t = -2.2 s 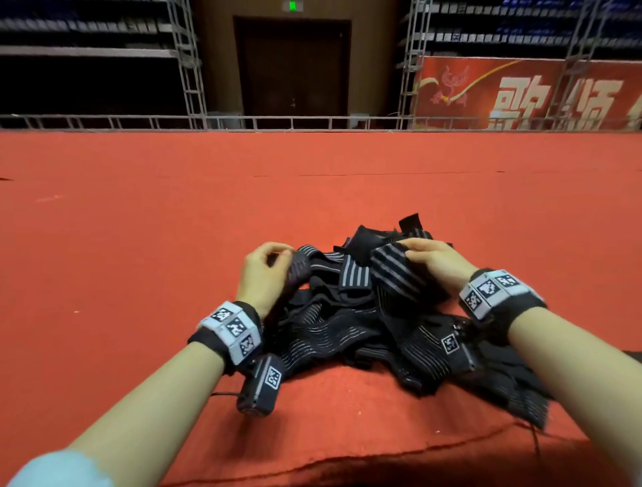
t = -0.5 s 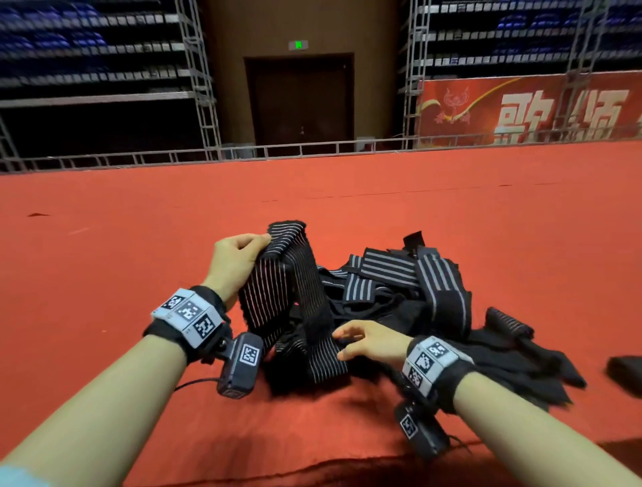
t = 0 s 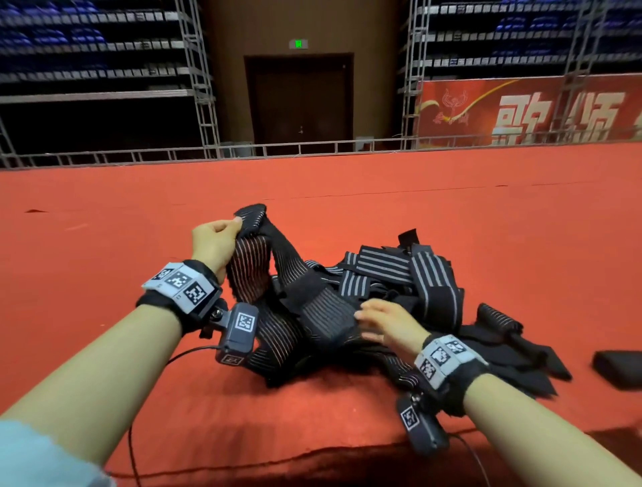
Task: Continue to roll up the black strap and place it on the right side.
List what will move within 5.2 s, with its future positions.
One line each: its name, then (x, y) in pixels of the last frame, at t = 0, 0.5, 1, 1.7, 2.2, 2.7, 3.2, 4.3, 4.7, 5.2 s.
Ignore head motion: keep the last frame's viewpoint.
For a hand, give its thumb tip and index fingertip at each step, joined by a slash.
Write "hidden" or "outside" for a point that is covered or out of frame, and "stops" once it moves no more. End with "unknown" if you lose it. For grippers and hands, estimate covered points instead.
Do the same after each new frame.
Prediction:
black pinstriped strap: (299, 289) (329, 298) (328, 284) (332, 292) (342, 276) (358, 314) (348, 321) (345, 323) (353, 331) (362, 340)
left hand: (240, 218)/(248, 224) (255, 240)/(262, 245) (247, 248)/(254, 253) (258, 251)/(263, 258) (254, 258)/(255, 265) (289, 256)/(288, 265) (341, 273)/(336, 287) (285, 259)/(295, 255) (306, 248)/(311, 245) (294, 266)/(316, 259)
right hand: (355, 315)/(359, 312) (402, 319)/(385, 317) (401, 305)/(412, 309) (396, 307)/(392, 308) (472, 278)/(466, 270) (421, 264)/(411, 262) (352, 286)/(352, 286) (361, 273)/(369, 271) (349, 257)/(356, 255) (378, 254)/(389, 266)

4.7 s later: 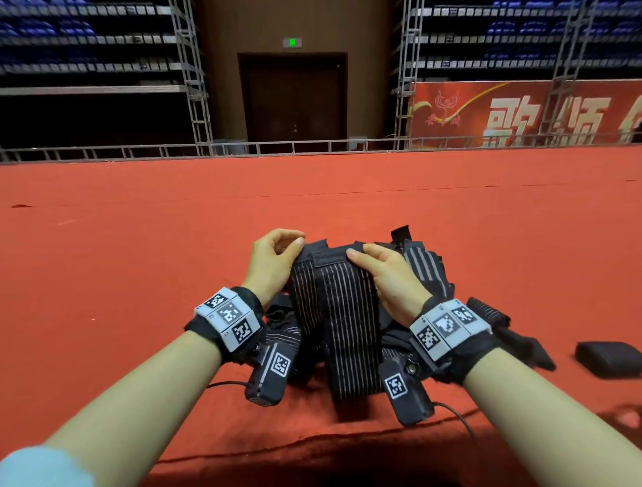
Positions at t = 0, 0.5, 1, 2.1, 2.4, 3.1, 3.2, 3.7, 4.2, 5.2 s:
black pinstriped strap: (346, 321) (354, 330) (339, 331) (342, 332) (343, 333) (341, 338) (341, 337) (307, 299) (321, 344) (328, 389)
left hand: (300, 240)/(305, 237) (288, 258)/(310, 251) (303, 252)/(296, 248) (331, 263)/(341, 258) (332, 267)/(344, 262) (324, 268)/(334, 272) (324, 265)/(335, 270) (295, 173)/(309, 182) (303, 219)/(308, 235) (315, 343)/(326, 342)
right hand: (342, 248)/(349, 247) (371, 245)/(381, 258) (341, 275)/(336, 262) (343, 263)/(346, 260) (345, 263)/(348, 260) (359, 274)/(359, 256) (358, 268)/(358, 253) (331, 180)/(327, 192) (317, 231)/(325, 227) (346, 351)/(333, 343)

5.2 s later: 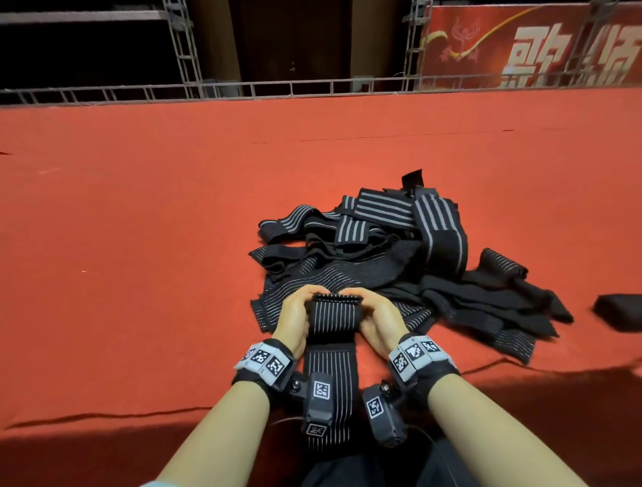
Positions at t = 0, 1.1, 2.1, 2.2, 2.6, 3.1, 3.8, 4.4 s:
black pinstriped strap: (332, 341) (333, 341) (334, 334) (333, 333) (331, 331) (332, 328) stops
left hand: (318, 295)/(330, 295) (321, 303)/(331, 294) (318, 302)/(325, 292) (315, 303)/(327, 295) (321, 300)/(318, 284) (323, 300)/(329, 291) (322, 302)/(321, 288) (326, 292)/(330, 291)
right hand: (351, 304)/(338, 296) (354, 309)/(340, 294) (347, 307)/(336, 292) (352, 310)/(337, 295) (338, 302)/(336, 286) (344, 309)/(338, 295) (340, 301)/(335, 298) (349, 313)/(342, 294)

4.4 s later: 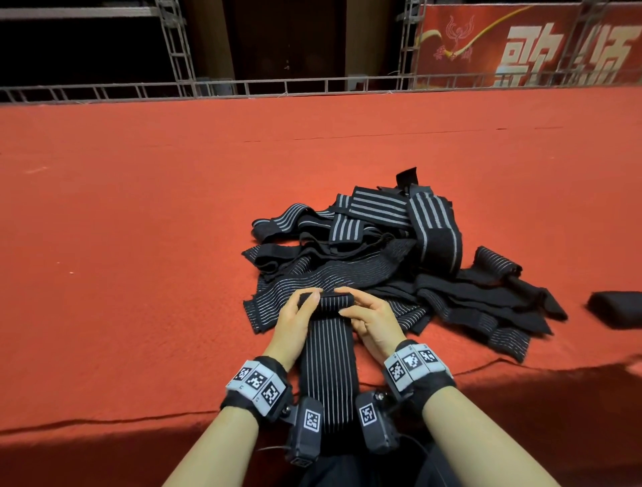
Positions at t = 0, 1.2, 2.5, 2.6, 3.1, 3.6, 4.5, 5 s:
black pinstriped strap: (328, 326) (326, 325) (326, 314) (326, 313) (330, 313) (332, 316) (332, 298) (331, 311)
left hand: (319, 293)/(323, 291) (316, 307)/(321, 298) (323, 306)/(316, 294) (321, 305)/(320, 300) (314, 302)/(326, 310) (315, 289)/(328, 303) (311, 301)/(321, 294) (321, 301)/(321, 298)
right hand: (343, 313)/(336, 295) (340, 314)/(336, 293) (338, 308)/(339, 292) (339, 305)/(340, 291) (343, 300)/(339, 287) (340, 319)/(338, 295) (339, 312)/(344, 287) (354, 324)/(335, 292)

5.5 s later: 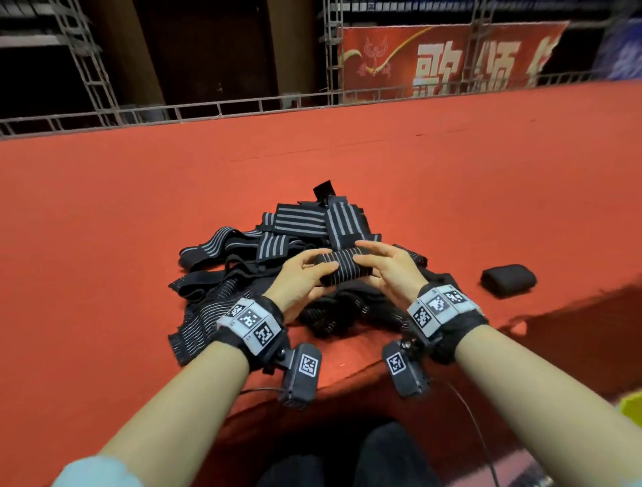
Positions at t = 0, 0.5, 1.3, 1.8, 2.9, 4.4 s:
black pinstriped strap: (343, 266) (471, 236) (486, 258) (490, 261) (482, 265) (482, 265)
black pinstriped strap: (233, 299) (233, 299) (233, 299) (233, 299) (272, 290) (247, 295)
left hand: (336, 263)/(336, 252) (459, 237)/(452, 238) (483, 258)/(473, 256) (484, 257)/(464, 257) (251, 306)/(239, 284) (228, 326)/(218, 304)
right hand: (355, 258)/(353, 244) (478, 227)/(473, 219) (494, 253)/(495, 251) (496, 257)/(500, 257) (337, 258)/(366, 239) (280, 320)/(279, 295)

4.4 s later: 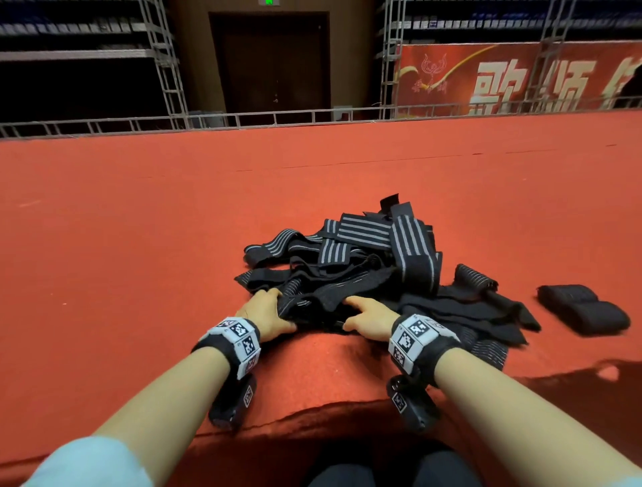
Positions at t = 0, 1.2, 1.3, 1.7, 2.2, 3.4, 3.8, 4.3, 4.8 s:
black pinstriped strap: (331, 296) (257, 188) (257, 189) (250, 180) (216, 155) (365, 271) (360, 307) (347, 305) (344, 309)
black strap with wide gray stripes: (413, 249) (402, 238) (396, 242) (424, 243) (430, 241) (436, 261) stops
left hand: (293, 324)/(284, 302) (241, 161)/(252, 152) (234, 160)/(243, 152) (220, 140)/(227, 130) (194, 113)/(191, 113) (290, 315)/(274, 283) (256, 291)/(254, 273) (268, 270)/(269, 260) (274, 307)/(268, 273)
right hand: (344, 325)/(342, 300) (397, 243)/(416, 259) (396, 254)/(406, 260) (385, 258)/(410, 224) (368, 238)/(381, 228) (491, 230)/(478, 209) (416, 210)/(411, 206) (340, 269)/(339, 280) (352, 288)/(342, 281)

